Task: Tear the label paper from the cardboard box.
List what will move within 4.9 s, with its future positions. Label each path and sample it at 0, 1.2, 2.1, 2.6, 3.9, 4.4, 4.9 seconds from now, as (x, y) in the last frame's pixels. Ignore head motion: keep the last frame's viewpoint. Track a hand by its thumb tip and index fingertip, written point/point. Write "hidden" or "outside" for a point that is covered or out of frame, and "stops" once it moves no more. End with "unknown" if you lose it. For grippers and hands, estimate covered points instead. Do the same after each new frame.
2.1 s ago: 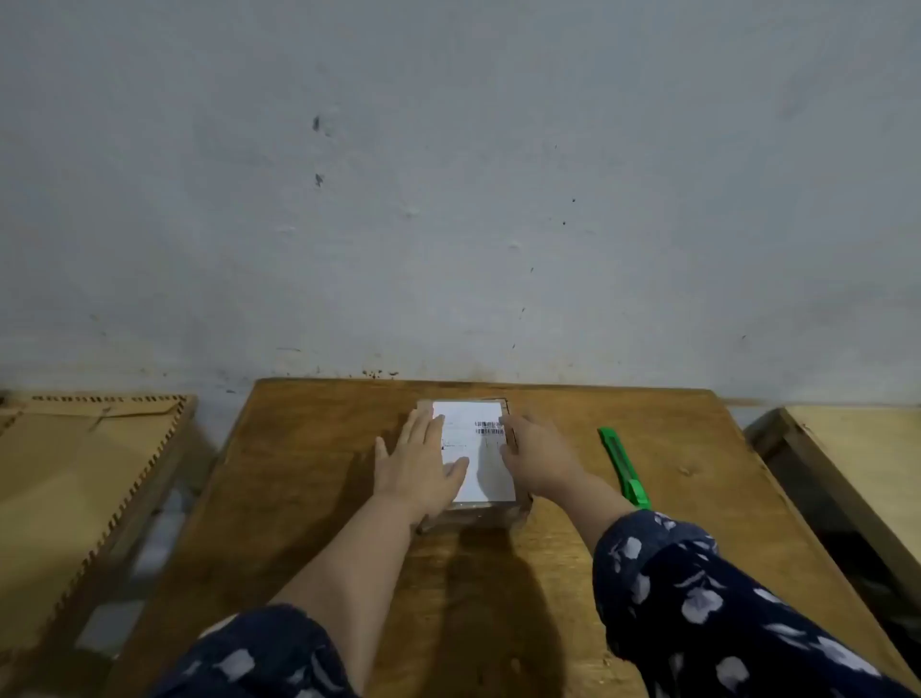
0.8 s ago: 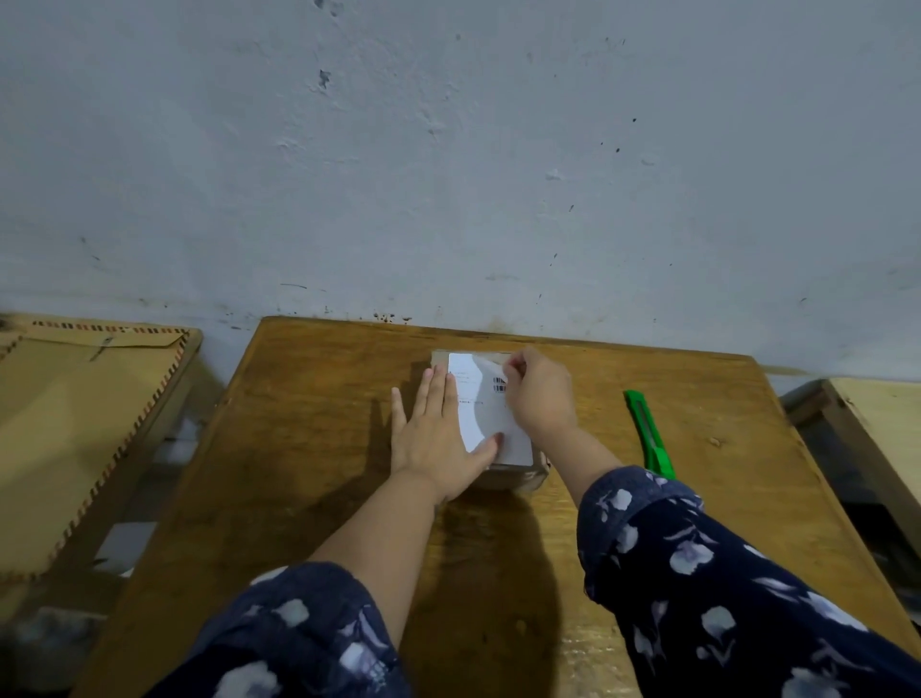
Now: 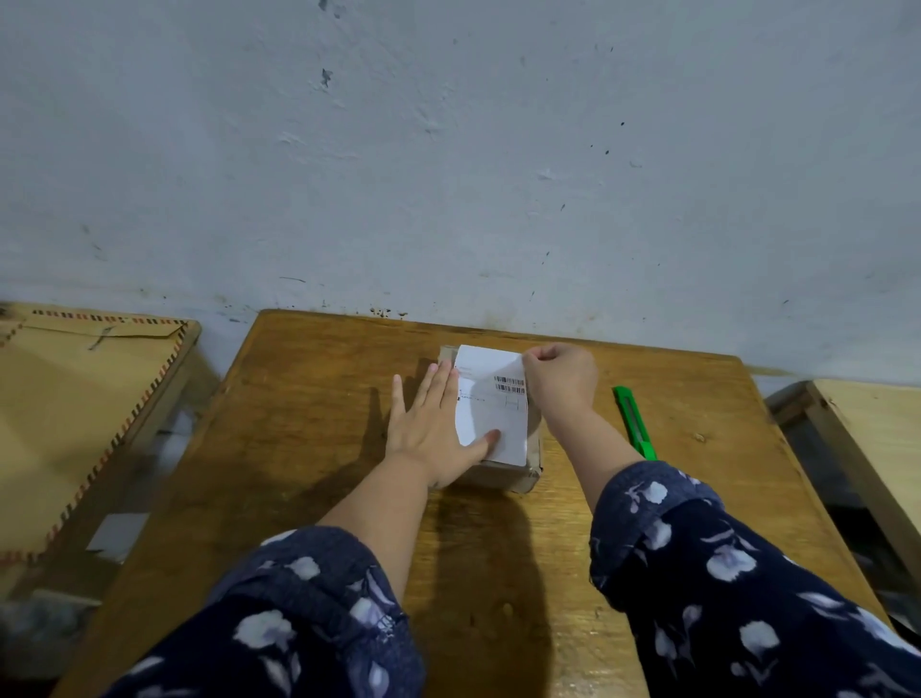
white barcode label paper: (491, 404) (492, 416) (487, 427) (482, 433) (491, 436) (473, 443) (492, 445)
left hand: (499, 425)/(452, 359) (499, 425)/(456, 362) (487, 459)/(446, 375) (475, 454)/(442, 380) (435, 433)/(435, 395) (441, 440)/(437, 396) (439, 443)/(436, 397)
right hand: (532, 355)/(522, 358) (510, 370)/(495, 353) (496, 365)/(502, 375) (503, 395)/(464, 377) (497, 377)/(485, 385) (457, 432)/(439, 425) (468, 429)/(467, 429)

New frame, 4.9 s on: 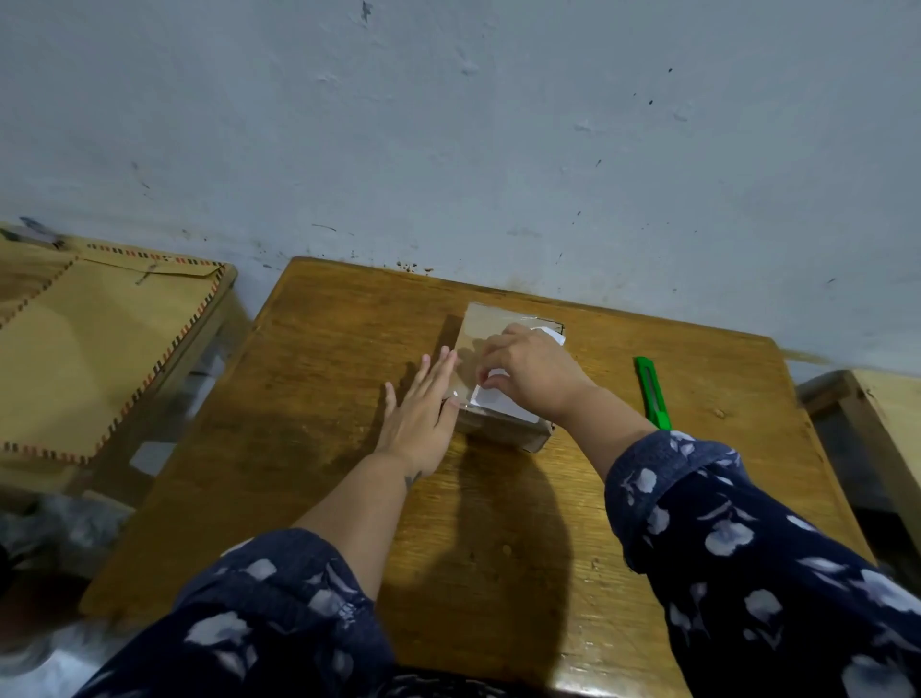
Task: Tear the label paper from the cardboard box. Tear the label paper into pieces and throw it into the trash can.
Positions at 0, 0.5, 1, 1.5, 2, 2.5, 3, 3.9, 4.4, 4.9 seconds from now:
white barcode label paper: (504, 394) (521, 376) (517, 355) (520, 356) (541, 364) (610, 351) (644, 427) outside outside outside
small brown cardboard box: (508, 374) (505, 375) (505, 368) (504, 367) (506, 368) (507, 367) (494, 361) stops
left hand: (453, 390)/(453, 346) (455, 389)/(453, 344) (465, 383)/(479, 341) (481, 386)/(474, 341) (483, 385)/(474, 340) (485, 386)/(476, 343) (620, 379)/(623, 385) outside outside outside
right hand: (482, 377)/(481, 379) (525, 373)/(517, 370) (499, 370)/(503, 359) (500, 373)/(505, 380) (561, 372)/(558, 380) (649, 360)/(636, 369) (687, 473)/(676, 464) outside outside outside

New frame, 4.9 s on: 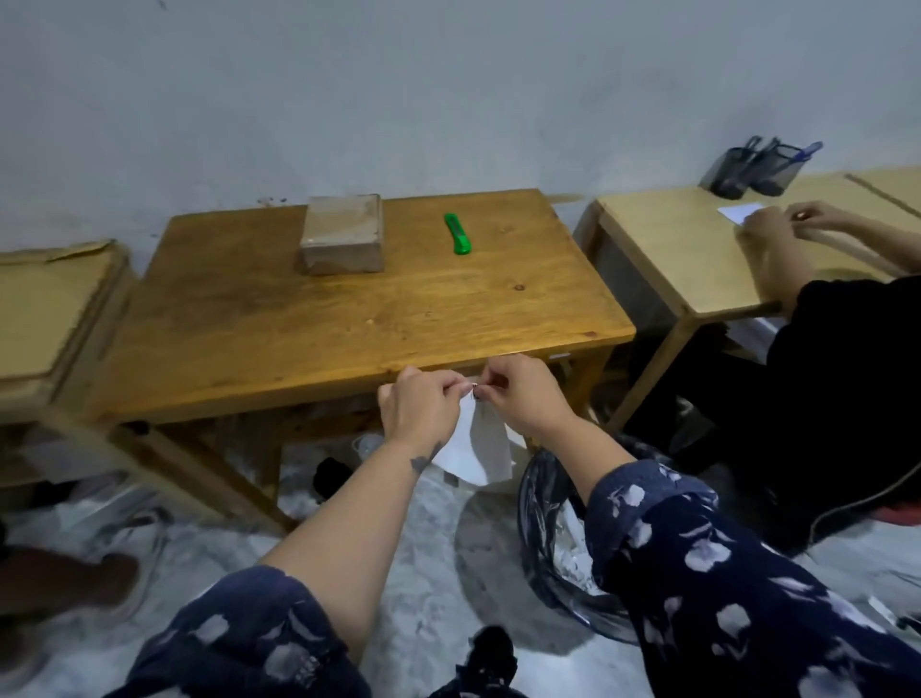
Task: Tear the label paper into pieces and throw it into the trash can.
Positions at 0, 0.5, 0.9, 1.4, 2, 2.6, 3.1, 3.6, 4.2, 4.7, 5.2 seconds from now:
white barcode label paper: (476, 439) (466, 465) (618, 434) (672, 410) (651, 407) (674, 424) (672, 416) (679, 410) (700, 457) (657, 506) hidden
left hand: (463, 373)/(469, 387) (430, 416)/(431, 429) (446, 412)/(464, 416) (628, 375)/(639, 380) (613, 368)/(626, 368) (664, 382)/(662, 396) (647, 391)/(666, 400) (567, 397)/(565, 404) (699, 446)/(700, 445) (646, 508)/(631, 495) (609, 495)/(607, 489)
right hand: (476, 389)/(482, 397) (516, 436)/(514, 445) (636, 386)/(635, 391) (674, 374)/(678, 355) (653, 390)/(660, 415) (663, 390)/(666, 389) (681, 394)/(692, 404) (710, 391)/(715, 400) (689, 431)/(690, 437) (676, 500)/(662, 488) (648, 490)/(638, 491)

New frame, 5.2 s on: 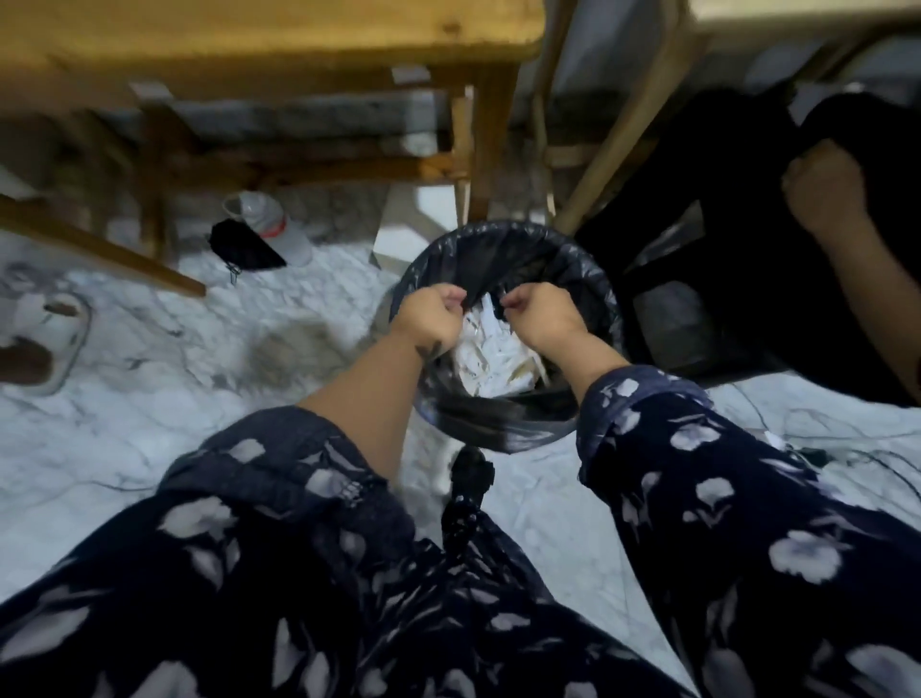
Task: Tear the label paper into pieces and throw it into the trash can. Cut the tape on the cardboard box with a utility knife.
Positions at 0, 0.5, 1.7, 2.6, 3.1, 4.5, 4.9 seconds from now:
left hand: (452, 308)/(462, 299) outside outside outside outside outside outside
right hand: (506, 308)/(495, 307) outside outside outside outside outside outside

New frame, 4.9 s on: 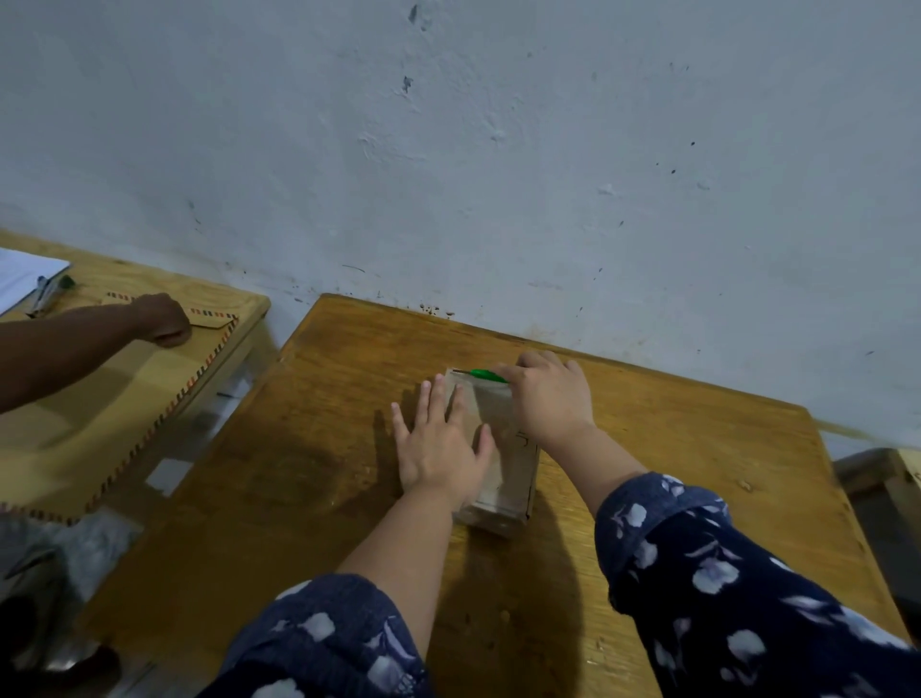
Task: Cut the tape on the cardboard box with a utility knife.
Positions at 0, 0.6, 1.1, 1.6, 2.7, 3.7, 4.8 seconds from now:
small brown cardboard box: (485, 448) (486, 447) (487, 445) (486, 449) (526, 423) stops
green utility knife: (497, 377) (501, 378) (539, 386) (582, 399) (564, 443) (527, 464) (595, 489)
left hand: (488, 419)/(461, 375) (489, 419)/(459, 377) (485, 418)/(457, 376) (486, 419)/(458, 376) (503, 468)/(498, 400) stops
right hand: (518, 384)/(491, 354) (523, 391)/(499, 359) (551, 390)/(528, 363) (602, 403)/(569, 372) (581, 452)/(560, 416) (547, 477)/(517, 440) (617, 489)/(575, 443)

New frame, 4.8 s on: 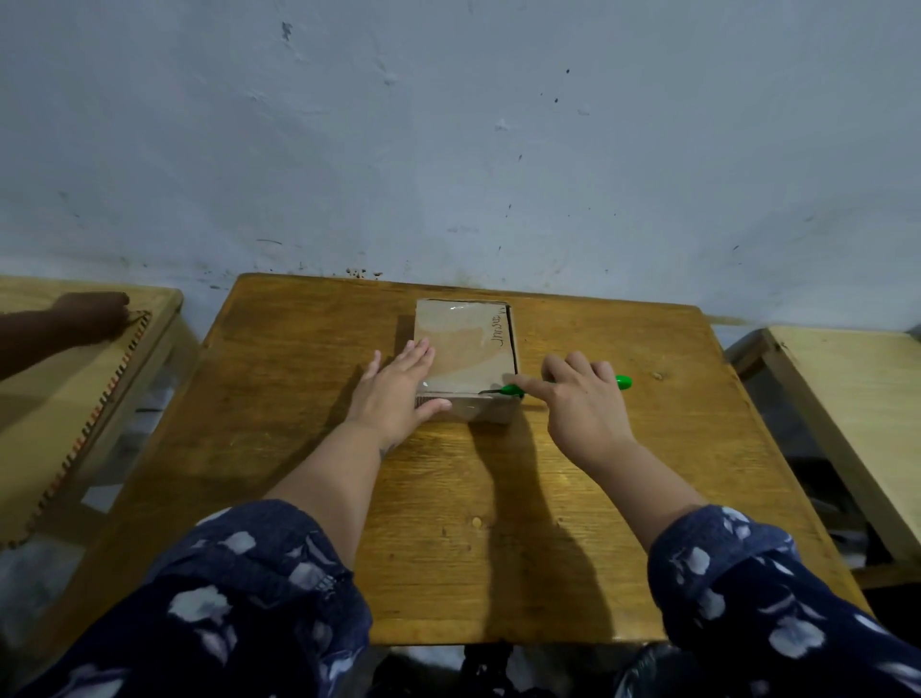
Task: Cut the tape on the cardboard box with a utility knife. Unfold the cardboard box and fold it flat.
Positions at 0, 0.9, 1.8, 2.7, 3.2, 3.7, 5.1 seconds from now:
small brown cardboard box: (466, 357) (464, 355) (467, 358) (471, 353) (466, 357) (458, 364) (455, 387)
green utility knife: (532, 389) (476, 386) (586, 391) (590, 348) (593, 362) stops
left hand: (449, 396)/(433, 337) (443, 394)/(432, 337) (452, 392)/(433, 339) (488, 351)/(464, 315) (484, 351)/(464, 315) (460, 359)/(445, 319) (415, 371)/(390, 336)
right hand: (553, 390)/(512, 359) (484, 388)/(453, 354) (603, 401)/(587, 375) (579, 360)/(600, 347) (535, 342)/(529, 324) (512, 359)/(524, 343) (558, 378)/(548, 364)

